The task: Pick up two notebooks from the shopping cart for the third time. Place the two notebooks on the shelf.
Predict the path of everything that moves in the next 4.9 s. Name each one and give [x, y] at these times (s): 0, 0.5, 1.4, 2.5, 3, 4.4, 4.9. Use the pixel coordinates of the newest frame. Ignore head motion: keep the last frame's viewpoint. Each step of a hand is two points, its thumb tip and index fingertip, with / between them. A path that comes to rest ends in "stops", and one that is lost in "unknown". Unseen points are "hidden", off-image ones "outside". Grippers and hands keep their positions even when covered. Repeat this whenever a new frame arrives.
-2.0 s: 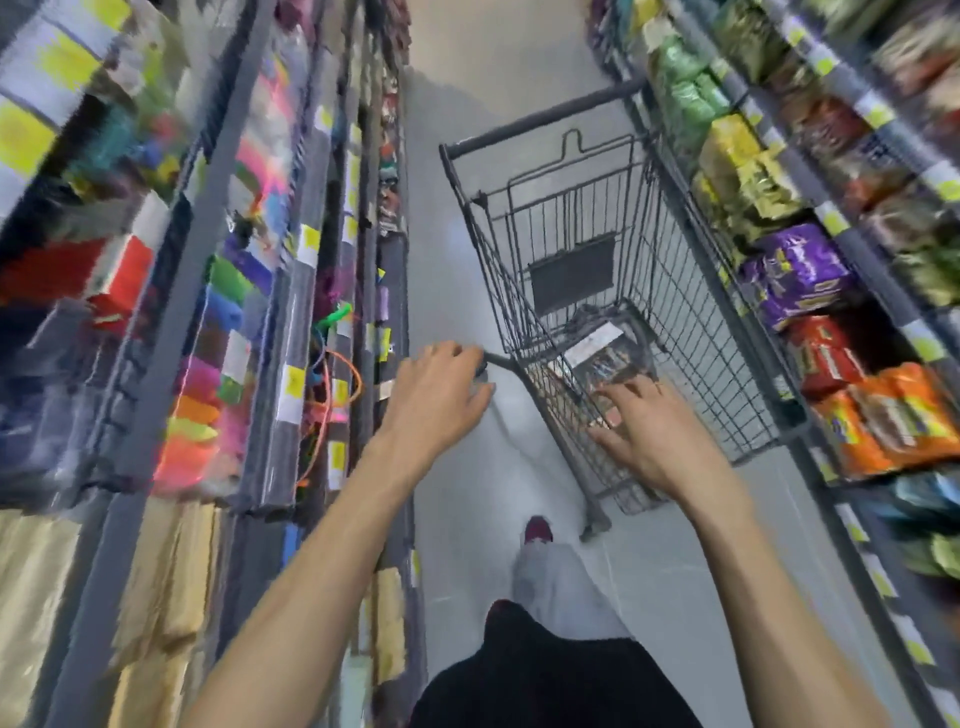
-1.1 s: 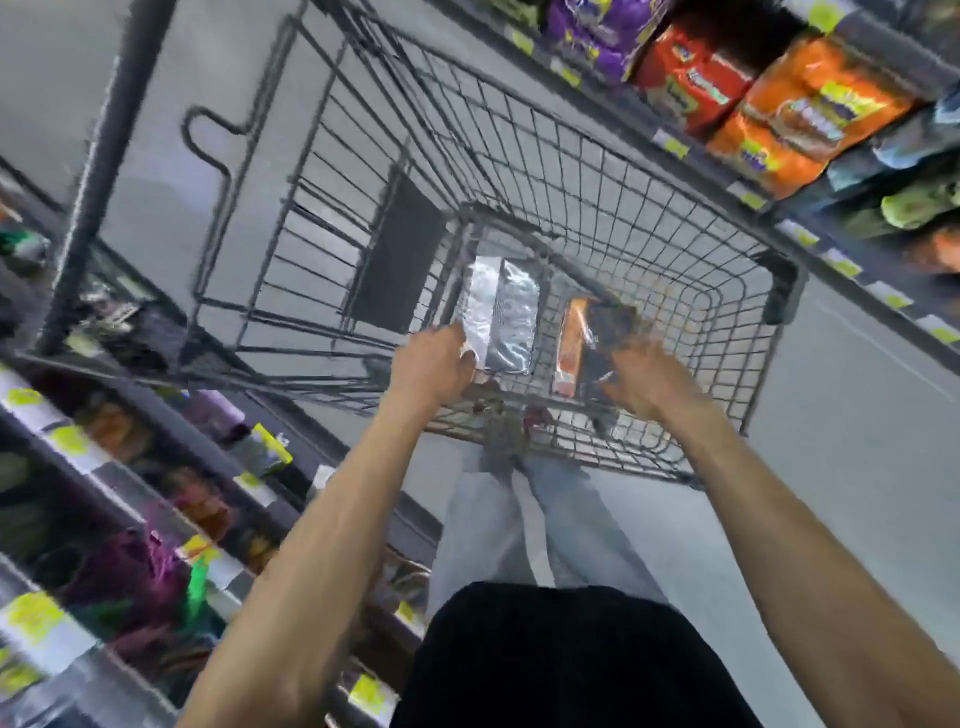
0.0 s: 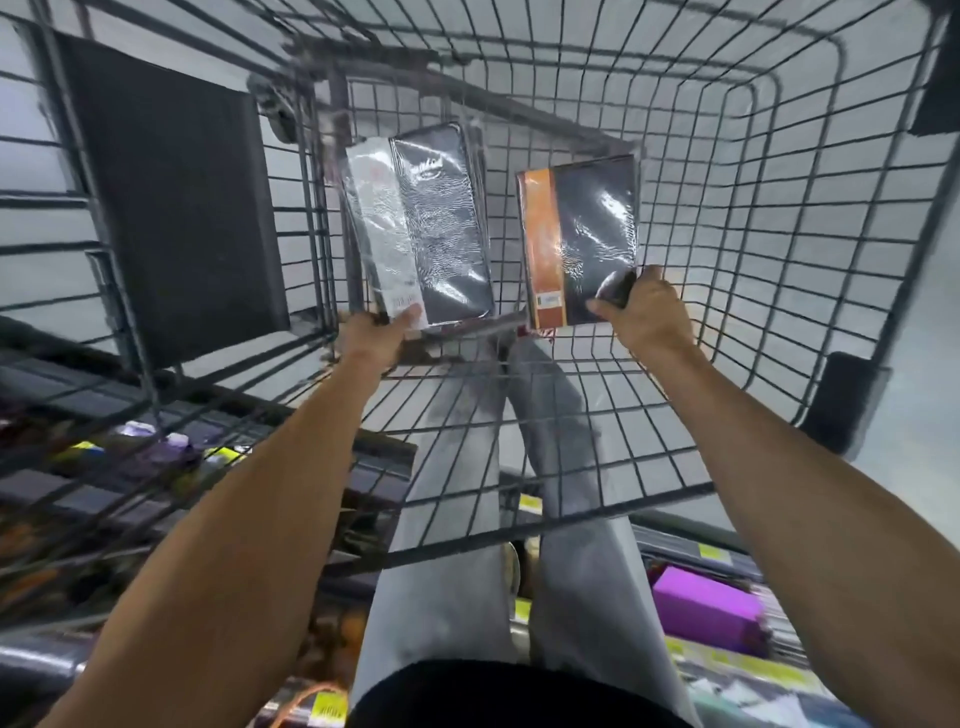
black notebook with white band: [420, 228] [417, 228] [358, 234] hidden hidden outside outside
black notebook with orange band: [579, 242] [582, 243] [632, 262] hidden hidden outside outside
left hand: [416, 307]/[383, 327] [403, 313]/[369, 315] [278, 350]/[270, 340] unknown
right hand: [587, 304]/[643, 286] [610, 302]/[652, 300] [688, 293]/[705, 270] unknown

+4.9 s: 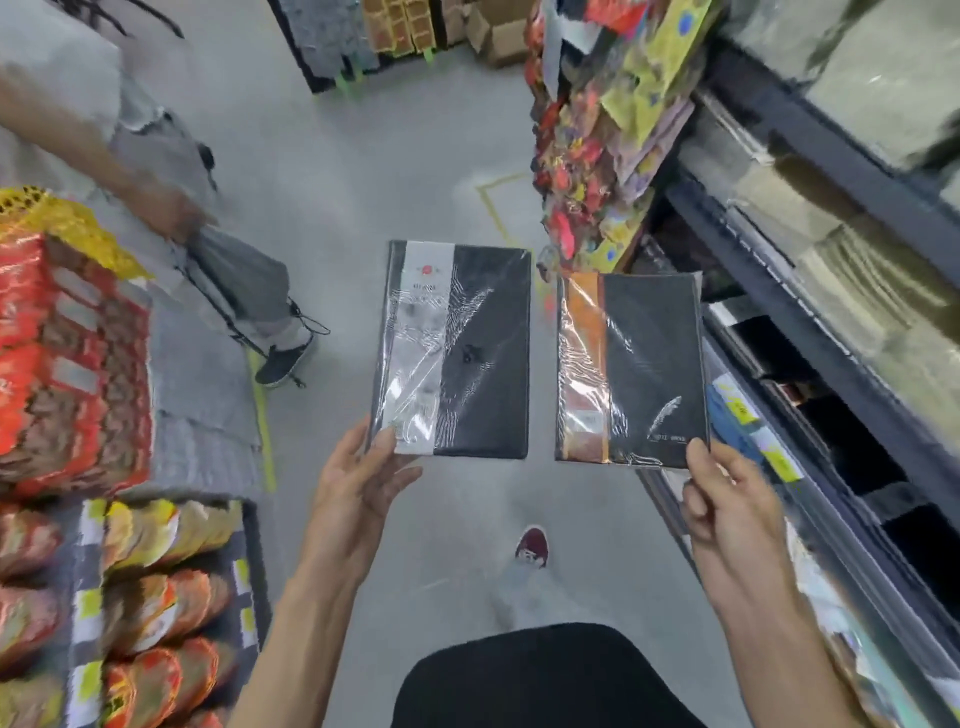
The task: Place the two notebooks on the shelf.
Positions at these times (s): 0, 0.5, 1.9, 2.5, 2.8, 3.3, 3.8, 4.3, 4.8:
black notebook with white band: [453, 350] [597, 303] [714, 343] [722, 342] [725, 339] [730, 338] [743, 330] [750, 330] [755, 327]
black notebook with orange band: [630, 368] [747, 374] [780, 422] [786, 420] [788, 416] [794, 410] [806, 403] [813, 405] [818, 403]
left hand: [407, 442]/[396, 424] [520, 338]/[513, 327] [653, 337]/[658, 338] [662, 354]/[674, 319] [668, 350]/[669, 321] [677, 346]/[672, 320] [699, 329]/[691, 309] [714, 323]/[700, 305] [723, 316]/[710, 299]
right hand: [688, 441]/[695, 439] [767, 457]/[767, 457] [760, 474]/[763, 477] [745, 463]/[782, 479] [752, 458]/[781, 474] [765, 449]/[788, 463] [789, 437]/[814, 452] [804, 432]/[823, 453] [815, 429]/[830, 451]

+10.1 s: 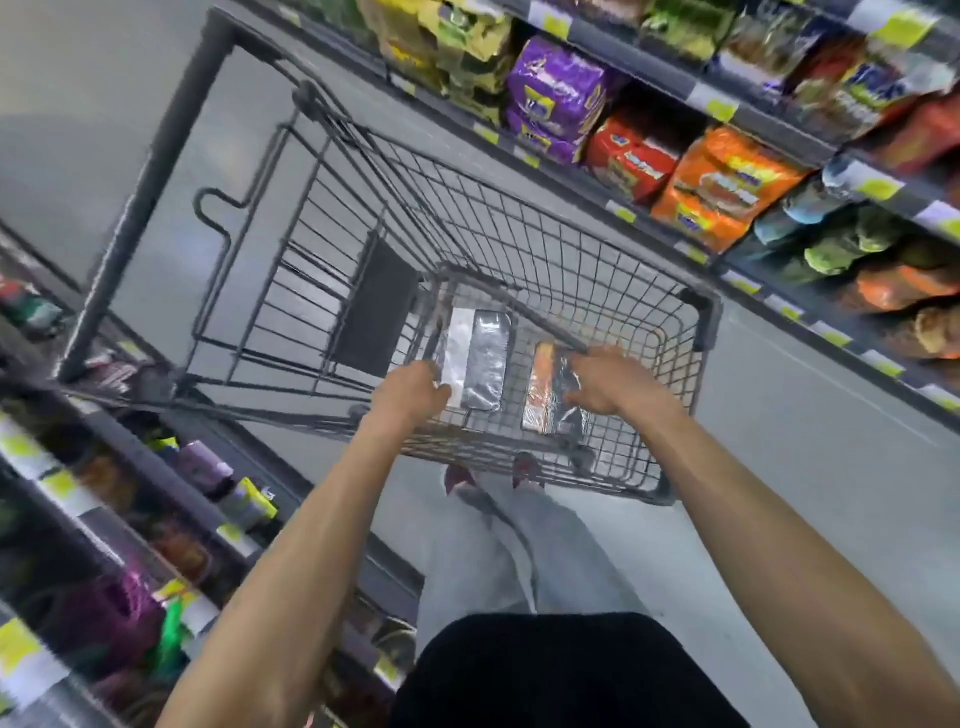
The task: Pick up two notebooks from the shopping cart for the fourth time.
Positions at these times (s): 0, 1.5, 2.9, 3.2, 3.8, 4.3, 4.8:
black notebook with white band: [475, 359] [474, 353] [444, 331] [444, 302] [462, 188] [713, 212] outside
black notebook with orange band: [555, 390] [560, 391] [555, 361] [563, 319] [678, 304] outside outside
left hand: [445, 387]/[436, 379] [473, 391]/[428, 383] [404, 349]/[405, 347] [392, 340]/[395, 326] [362, 295]/[372, 230] [527, 313]/[558, 217] outside
right hand: [561, 404]/[571, 371] [559, 421]/[599, 414] [572, 383]/[574, 379] [580, 366]/[579, 356] [673, 428]/[684, 412] [908, 617]/[953, 592] outside

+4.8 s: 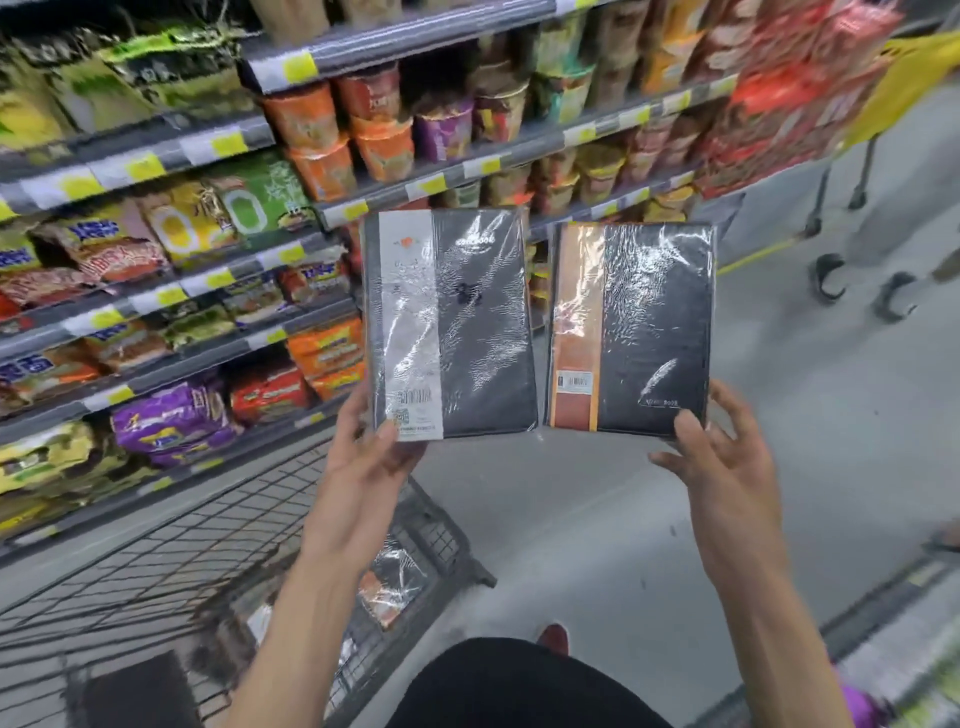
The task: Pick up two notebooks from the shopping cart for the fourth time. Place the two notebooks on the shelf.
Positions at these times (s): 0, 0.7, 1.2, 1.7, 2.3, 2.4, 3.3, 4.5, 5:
black notebook with white band: [450, 324] [705, 208] [892, 153] outside outside outside outside outside outside
black notebook with orange band: [630, 329] [868, 262] outside outside outside outside outside outside outside
left hand: [400, 434]/[379, 380] [633, 269]/[628, 238] [790, 180]/[796, 168] outside outside outside outside outside outside
right hand: [682, 416]/[701, 378] [890, 336]/[921, 310] outside outside outside outside outside outside outside

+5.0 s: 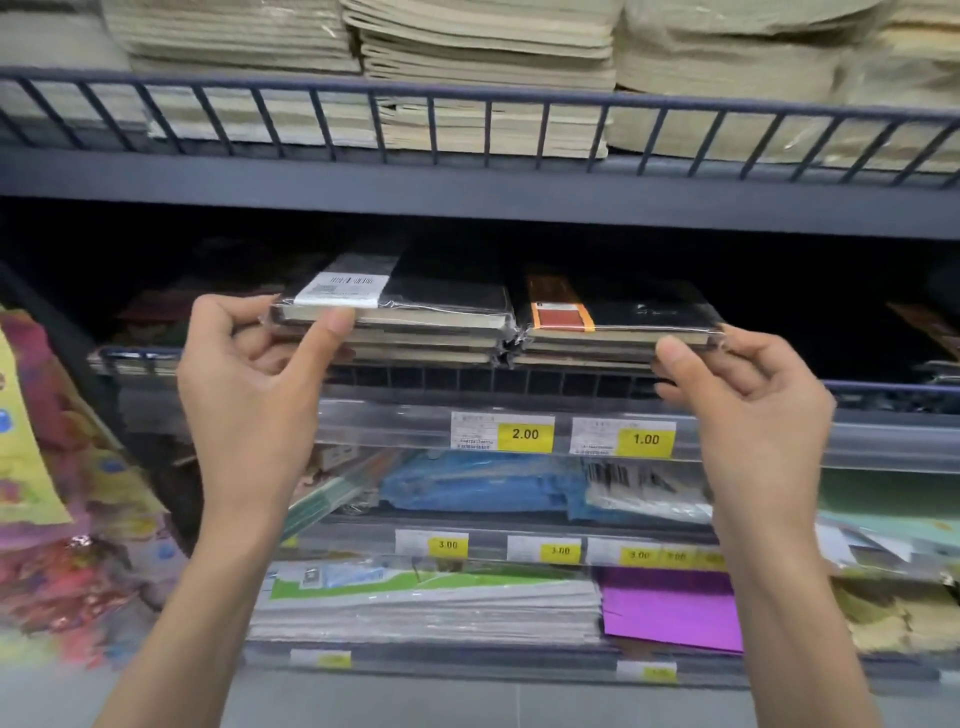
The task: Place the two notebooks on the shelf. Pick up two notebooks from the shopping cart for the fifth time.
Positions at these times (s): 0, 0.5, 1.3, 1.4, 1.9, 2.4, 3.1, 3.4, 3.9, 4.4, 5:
black notebook with white band: [402, 285] [403, 280] [404, 280] [405, 280] [418, 261] [418, 261] hidden hidden hidden hidden hidden
black notebook with orange band: [615, 303] [613, 299] [607, 298] [609, 298] [619, 281] [619, 281] hidden hidden hidden hidden hidden
left hand: [341, 305]/[280, 311] [354, 287]/[300, 295] [356, 286]/[301, 293] [353, 288]/[302, 294] [320, 339]/[286, 284] [322, 392]/[318, 352] unknown
right hand: [672, 338]/[703, 332] [663, 323]/[687, 316] [658, 317]/[684, 315] [657, 317]/[683, 315] [654, 369]/[704, 313] [720, 366]/[737, 307] unknown

